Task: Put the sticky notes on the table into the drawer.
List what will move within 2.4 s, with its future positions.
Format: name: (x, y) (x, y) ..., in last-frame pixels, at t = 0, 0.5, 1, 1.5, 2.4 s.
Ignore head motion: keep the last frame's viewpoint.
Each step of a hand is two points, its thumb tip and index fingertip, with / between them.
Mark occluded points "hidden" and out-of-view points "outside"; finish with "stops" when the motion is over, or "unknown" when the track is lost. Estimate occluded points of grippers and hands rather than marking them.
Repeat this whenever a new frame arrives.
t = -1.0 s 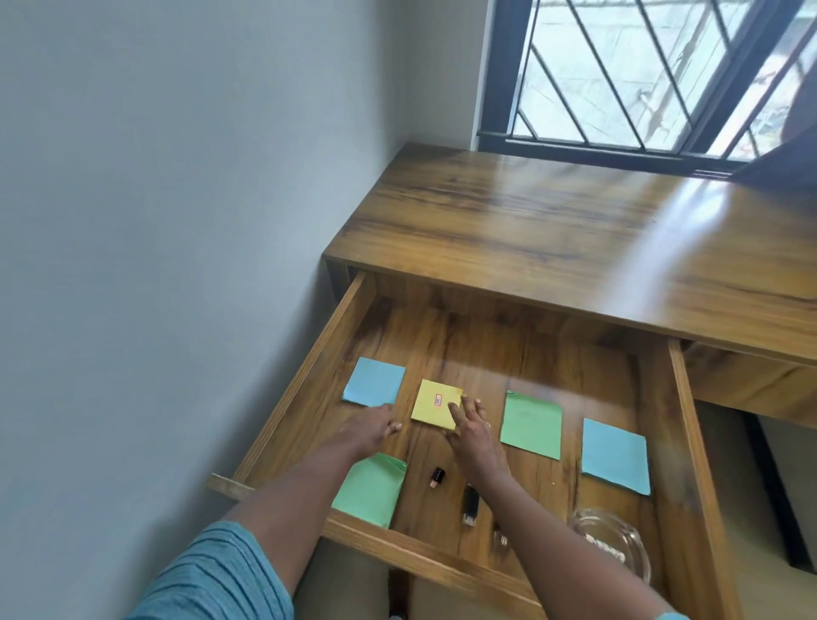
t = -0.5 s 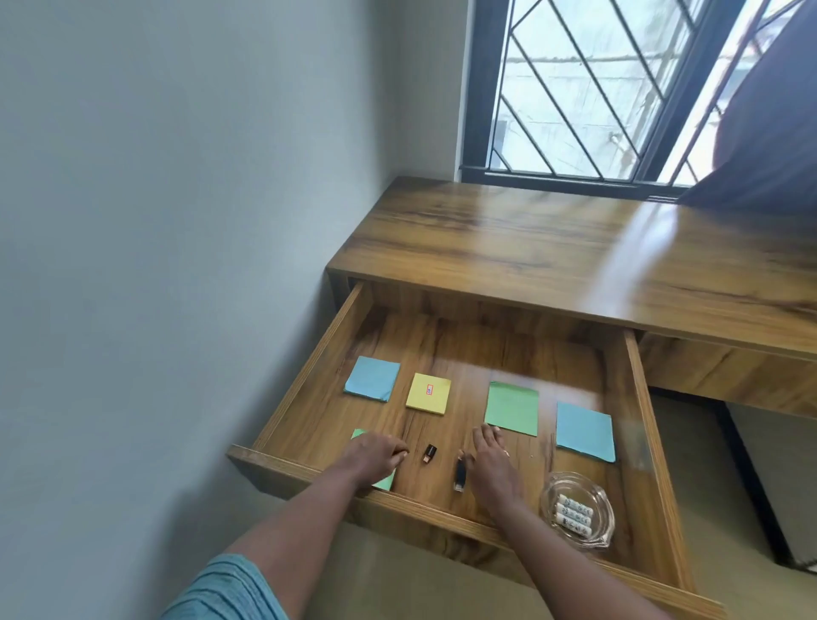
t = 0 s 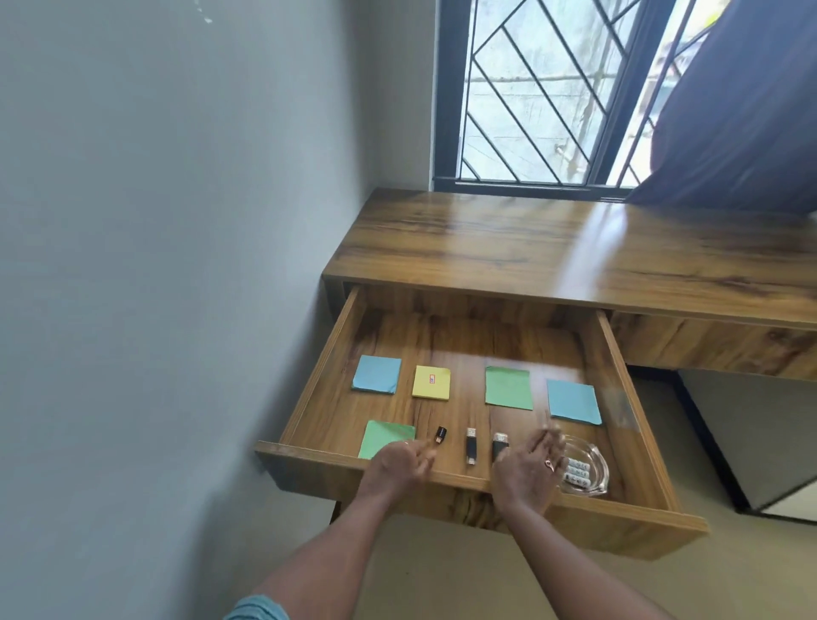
wooden desk drawer: (470, 428) (468, 422) (470, 386) (471, 358) (471, 337)
left hand: (431, 447)/(426, 433) (410, 469)/(434, 433) (420, 399)/(410, 363) (440, 326)/(429, 330) (457, 275)/(441, 300)
right hand: (517, 448)/(551, 429) (512, 470)/(580, 500) (516, 396)/(540, 416) (515, 336)/(525, 349) (531, 291)/(532, 310)

